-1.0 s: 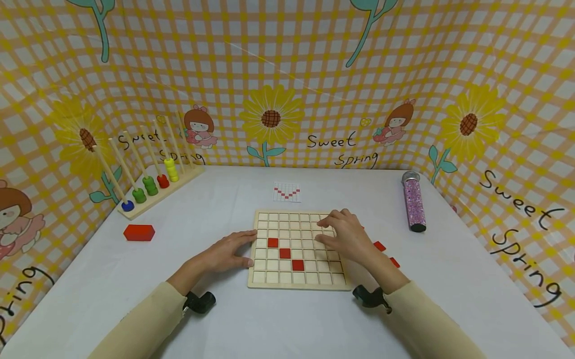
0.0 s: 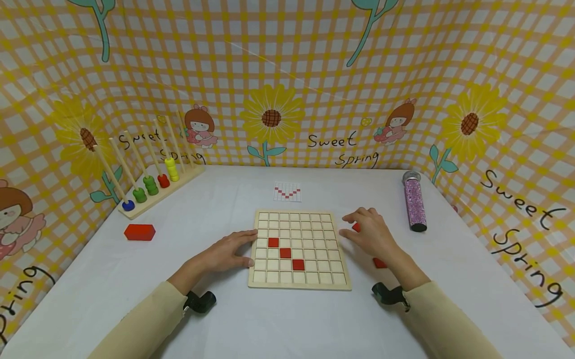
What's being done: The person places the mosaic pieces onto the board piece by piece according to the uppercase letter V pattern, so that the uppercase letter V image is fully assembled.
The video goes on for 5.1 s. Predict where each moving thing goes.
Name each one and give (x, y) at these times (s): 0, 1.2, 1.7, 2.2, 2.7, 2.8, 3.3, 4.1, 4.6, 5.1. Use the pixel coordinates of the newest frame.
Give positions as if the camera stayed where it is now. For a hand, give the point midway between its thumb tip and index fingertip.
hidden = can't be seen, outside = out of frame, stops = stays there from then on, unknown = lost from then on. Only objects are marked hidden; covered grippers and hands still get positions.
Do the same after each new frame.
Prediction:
red square mosaic tile: (357, 227) (357, 227) (357, 227) (358, 227) (358, 226) (358, 226) (359, 226) (354, 225) (346, 225) (334, 225)
right hand: (356, 225) (372, 226) (375, 227) (375, 228) (376, 227) (376, 227) (377, 228) (373, 226) (365, 226) (352, 226)

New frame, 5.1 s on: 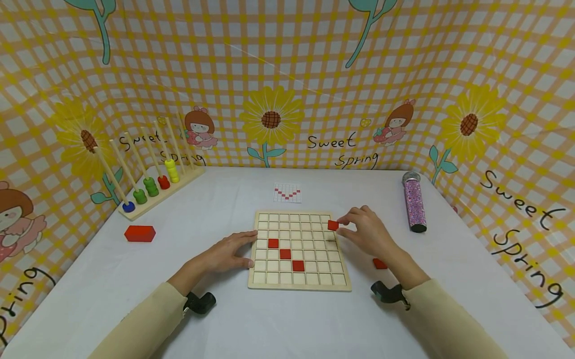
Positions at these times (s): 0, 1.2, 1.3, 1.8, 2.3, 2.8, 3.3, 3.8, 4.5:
red square mosaic tile: (333, 225) (303, 229) (301, 229) (292, 227) (282, 226) (276, 225) (272, 226) (268, 229) (264, 232)
right hand: (352, 226) (322, 230) (321, 230) (312, 229) (303, 227) (296, 225) (292, 226) (287, 230) (284, 231)

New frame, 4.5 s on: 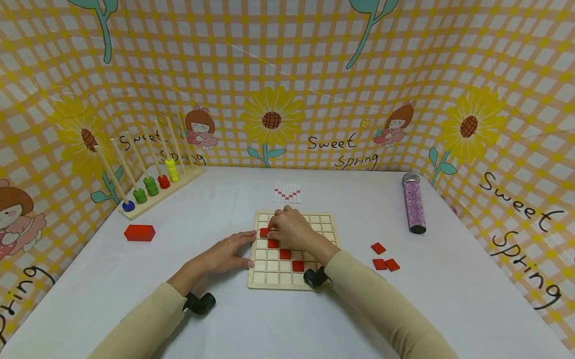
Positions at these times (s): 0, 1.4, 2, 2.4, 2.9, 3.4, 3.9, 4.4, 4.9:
right hand: (284, 231) (283, 232) (285, 227) (290, 227) (309, 231) (326, 236) (341, 240) (356, 245) (372, 252)

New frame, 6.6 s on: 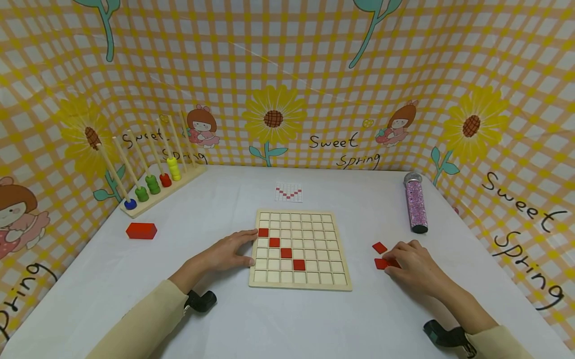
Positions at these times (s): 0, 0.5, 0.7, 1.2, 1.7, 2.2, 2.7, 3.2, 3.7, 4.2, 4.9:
red square mosaic tile: (381, 263) (380, 261) (375, 261) (361, 258) (348, 256) (338, 255) (329, 254) (320, 254) (312, 254) stops
right hand: (397, 263) (397, 262) (393, 261) (379, 258) (366, 256) (356, 254) (347, 253) (337, 254) (331, 253) stops

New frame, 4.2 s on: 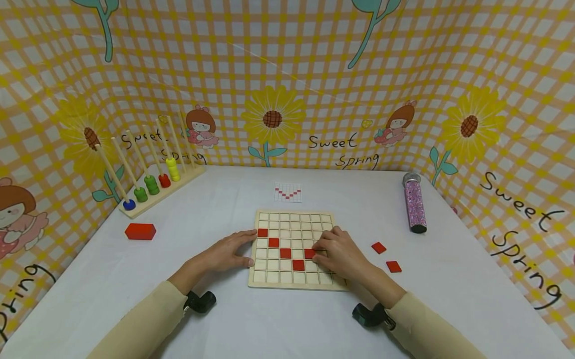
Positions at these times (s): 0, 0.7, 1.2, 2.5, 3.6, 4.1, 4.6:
right hand: (328, 253) (326, 253) (328, 254) (360, 245) (388, 245) (391, 246) (395, 246)

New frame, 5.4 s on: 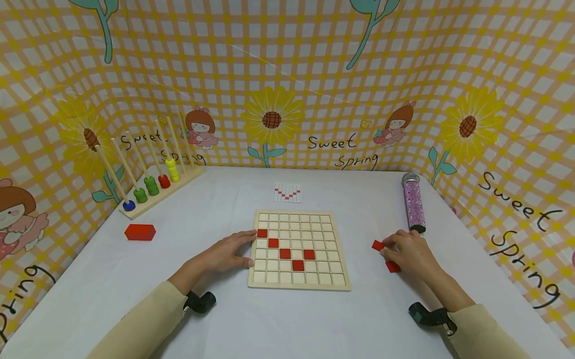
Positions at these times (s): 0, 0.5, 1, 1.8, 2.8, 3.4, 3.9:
red square mosaic tile: (378, 245) (374, 244) (362, 242) (343, 241) (326, 241) (320, 243) (319, 244)
right hand: (396, 246) (392, 245) (381, 242) (362, 241) (344, 240) (338, 241) (337, 243)

